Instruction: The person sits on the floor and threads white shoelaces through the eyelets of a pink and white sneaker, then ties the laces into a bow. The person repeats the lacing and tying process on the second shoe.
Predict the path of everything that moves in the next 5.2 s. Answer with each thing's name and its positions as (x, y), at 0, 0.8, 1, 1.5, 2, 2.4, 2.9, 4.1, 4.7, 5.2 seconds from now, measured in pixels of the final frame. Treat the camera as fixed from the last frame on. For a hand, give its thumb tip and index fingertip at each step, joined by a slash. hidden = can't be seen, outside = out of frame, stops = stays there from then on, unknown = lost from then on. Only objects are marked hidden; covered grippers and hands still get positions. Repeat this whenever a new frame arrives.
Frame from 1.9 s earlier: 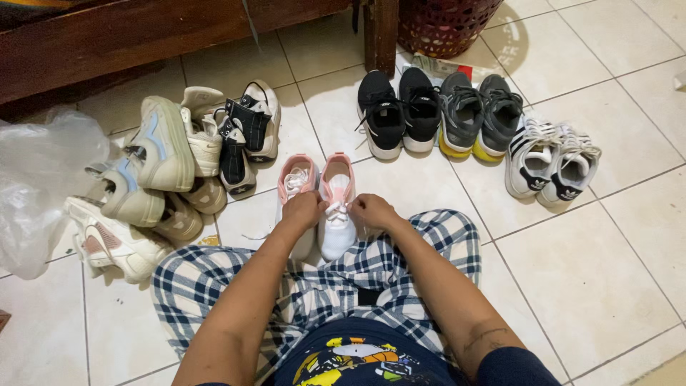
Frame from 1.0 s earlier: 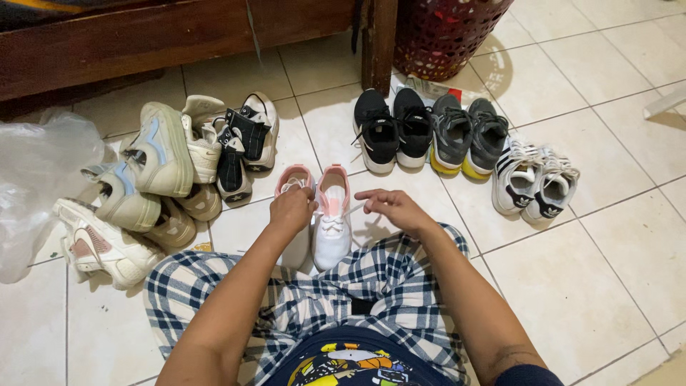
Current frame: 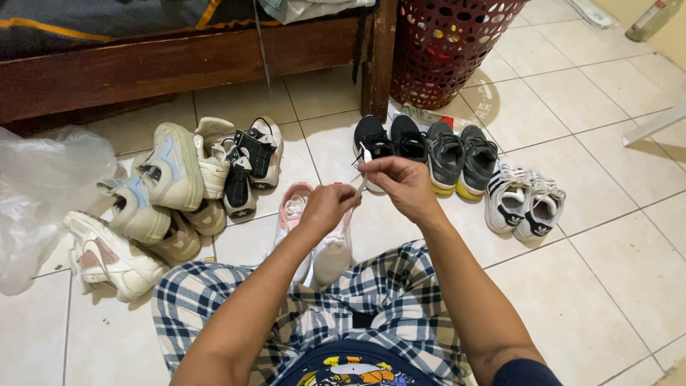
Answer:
white shoelace: (357, 194) (353, 194) (355, 194) (336, 236) (332, 238) (329, 235) (329, 237) (336, 234) stops
left hand: (359, 200)/(357, 199) (355, 157)/(350, 156) (356, 153)/(352, 151) (324, 203)/(317, 204) (318, 225)/(317, 225) (319, 229)/(318, 226) (318, 228)/(317, 223) (331, 215)/(331, 211) (328, 229)/(336, 209) (330, 218)/(333, 216)
right hand: (372, 173)/(366, 166) (355, 187)/(348, 185) (358, 174)/(352, 177) (346, 194)/(348, 194) (336, 222)/(339, 221) (337, 225)/(341, 223) (333, 223)/(335, 221) (353, 218)/(354, 217) (342, 228)/(342, 224) (343, 229)/(344, 224)

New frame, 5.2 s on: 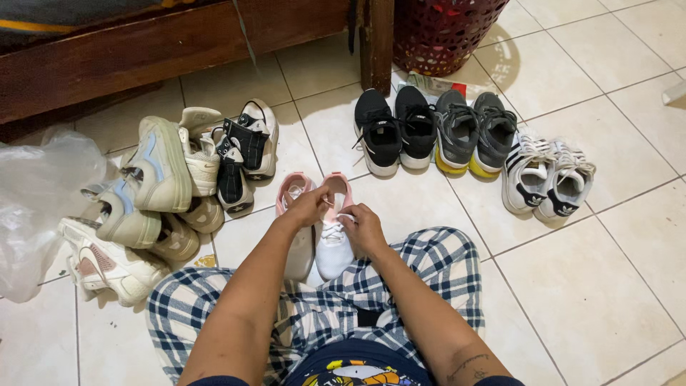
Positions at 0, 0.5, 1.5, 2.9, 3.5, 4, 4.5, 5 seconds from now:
left hand: (328, 207)/(332, 204) (325, 202)/(328, 199) (328, 224)/(315, 219) (268, 197)/(272, 198) (208, 186)/(206, 186) (314, 218)/(313, 211) (298, 212)/(300, 208) (320, 213)/(315, 214)
right hand: (340, 219)/(342, 213) (345, 212)/(347, 210) (334, 215)/(336, 212) (337, 214)/(345, 219) (337, 220)/(335, 214) (358, 204)/(341, 198) (345, 214)/(339, 212) (333, 216)/(333, 217)

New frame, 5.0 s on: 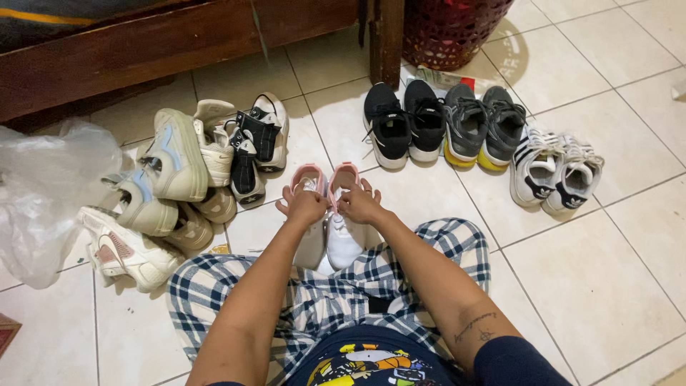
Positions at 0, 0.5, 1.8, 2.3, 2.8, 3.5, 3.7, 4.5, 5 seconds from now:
white shoelace: (339, 222) (340, 220) (346, 220) (349, 219) (349, 215) (353, 207) stops
left hand: (327, 204)/(322, 205) (321, 209)/(320, 197) (304, 184)/(304, 194) (301, 165)/(310, 182) (352, 191)/(352, 185) (349, 197)/(347, 193) stops
right hand: (340, 207)/(340, 208) (361, 197)/(357, 192) (362, 208)/(356, 201) (358, 206)/(357, 199) (361, 207)/(365, 196) stops

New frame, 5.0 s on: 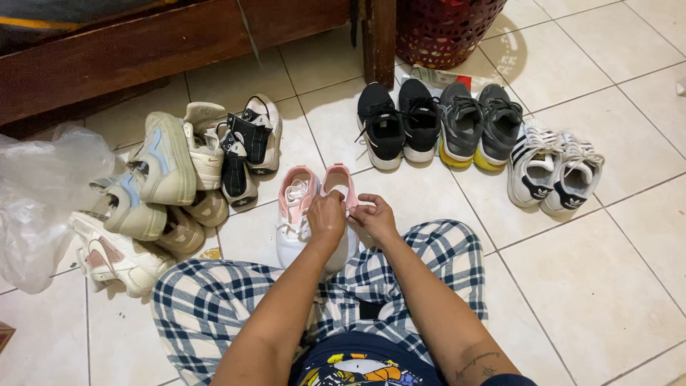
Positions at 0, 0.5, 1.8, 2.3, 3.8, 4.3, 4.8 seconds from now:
white shoelace: (348, 214) (344, 221) (340, 223) (341, 224) (345, 224) (336, 227) (335, 226)
left hand: (343, 204)/(341, 199) (341, 212)/(341, 206) (323, 209)/(326, 208) (330, 209)/(337, 202) (342, 212)/(345, 210) (322, 194)/(322, 189) (328, 213)/(324, 210)
right hand: (354, 210)/(359, 198) (353, 215)/(356, 199) (360, 211)/(348, 207) (372, 204)/(363, 195) (380, 208)/(377, 211) (379, 182)/(370, 184) (338, 202)/(341, 197)

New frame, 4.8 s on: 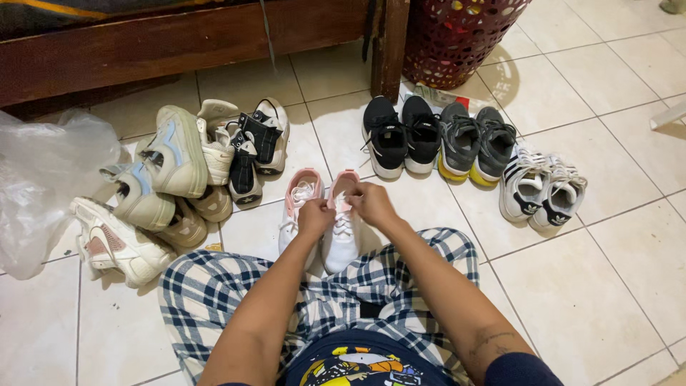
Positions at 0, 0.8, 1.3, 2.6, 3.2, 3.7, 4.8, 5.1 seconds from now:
left hand: (333, 212)/(328, 210) (332, 213)/(327, 204) (345, 200)/(350, 190) (336, 205)/(341, 199) (337, 208)/(321, 197) (326, 213)/(324, 209) (324, 206)/(324, 201) (325, 205)/(324, 201)
right hand: (346, 200)/(349, 196) (341, 199)/(346, 199) (381, 173)/(378, 173) (356, 206)/(357, 206) (347, 203)/(349, 203) (336, 203)/(338, 202) stops

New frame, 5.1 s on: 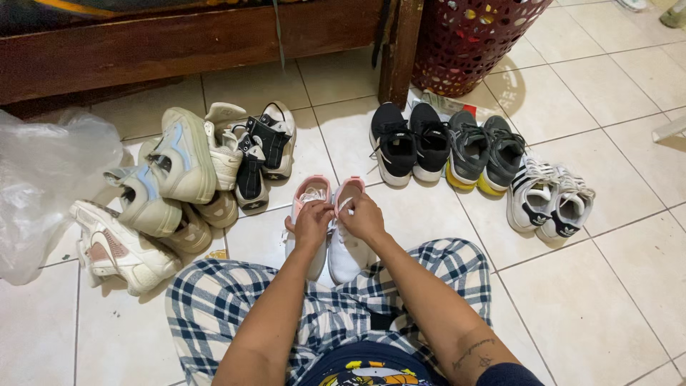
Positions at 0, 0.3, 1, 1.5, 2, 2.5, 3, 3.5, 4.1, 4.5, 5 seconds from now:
pink and white sneaker: (348, 232) (349, 231) (348, 232) (354, 230) (361, 228) (362, 228) (358, 225) (355, 225) (352, 225) (350, 227) (349, 231)
white shoelace: (340, 229) (339, 228) (344, 224) (352, 227) (349, 228) (370, 222) (362, 225) (358, 225) (355, 227) (349, 228) (361, 220)
left hand: (334, 213)/(333, 208) (333, 213)/(333, 210) (261, 181)/(263, 179) (328, 217)/(326, 210) (336, 226)/(331, 224) (319, 176)/(327, 182) (368, 193)/(369, 194) (357, 208)/(360, 206) (359, 204)/(359, 199) (355, 209)/(352, 206) (356, 210)/(352, 204)
right hand: (343, 210)/(350, 212) (340, 210)/(346, 210) (357, 218)/(360, 217) (362, 216)/(360, 213) (374, 215)/(368, 209) (372, 216)/(371, 213) (368, 214)/(364, 211) (366, 214)/(362, 209) (369, 213)/(362, 210) (364, 212)/(359, 215) (441, 221)/(441, 219)

